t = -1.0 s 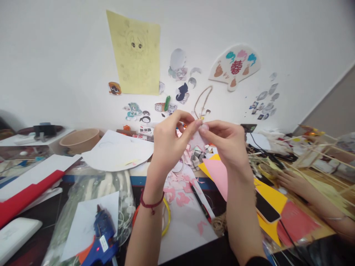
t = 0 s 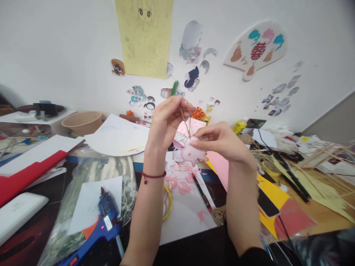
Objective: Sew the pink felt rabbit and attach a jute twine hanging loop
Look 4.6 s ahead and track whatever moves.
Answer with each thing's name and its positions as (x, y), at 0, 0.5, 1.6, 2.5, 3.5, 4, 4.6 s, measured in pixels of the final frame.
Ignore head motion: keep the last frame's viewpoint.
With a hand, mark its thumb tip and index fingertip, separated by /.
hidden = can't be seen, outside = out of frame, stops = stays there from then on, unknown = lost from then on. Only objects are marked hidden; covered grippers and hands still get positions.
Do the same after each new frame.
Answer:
pink felt rabbit with jute twine loop: (192, 151) (199, 131) (196, 130) (199, 121) (215, 105) (215, 107) (184, 195)
left hand: (180, 96)/(183, 110) (176, 93)/(183, 107) (200, 108)/(199, 114) (199, 111)/(198, 113) (209, 105)/(210, 109) (216, 109)/(213, 116) (170, 208)/(173, 201)
right hand: (190, 144)/(192, 145) (201, 122)/(202, 122) (197, 125)/(196, 122) (202, 115)/(203, 114) (211, 116)/(212, 105) (217, 115)/(212, 111) (183, 187)/(182, 186)

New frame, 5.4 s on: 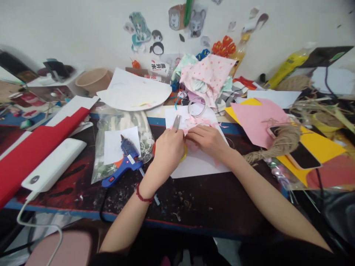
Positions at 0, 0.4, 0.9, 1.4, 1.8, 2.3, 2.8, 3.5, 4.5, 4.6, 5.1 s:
left hand: (179, 138)/(182, 140) (185, 139)/(184, 142) stops

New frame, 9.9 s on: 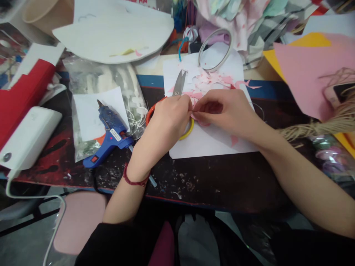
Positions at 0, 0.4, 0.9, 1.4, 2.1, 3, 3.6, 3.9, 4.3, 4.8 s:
pink felt rabbit with jute twine loop: (200, 120) (201, 120) (201, 118) (201, 116) (198, 112) (198, 112) (198, 113) (198, 113) (200, 117) (200, 118)

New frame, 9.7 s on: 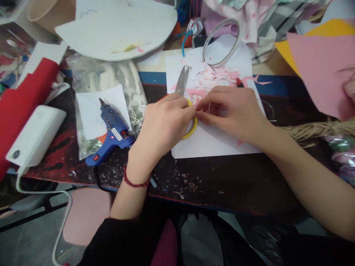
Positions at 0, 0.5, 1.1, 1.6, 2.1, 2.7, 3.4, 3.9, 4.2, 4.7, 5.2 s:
left hand: (190, 112)/(189, 122) (192, 109)/(190, 112) (192, 109)/(192, 113) (194, 109)/(193, 112) (194, 111)/(193, 112) (192, 106)/(190, 110) (192, 104)/(191, 107) (191, 105)/(192, 106) (191, 108)/(190, 109) (191, 108)/(188, 112) (192, 108)/(191, 113)

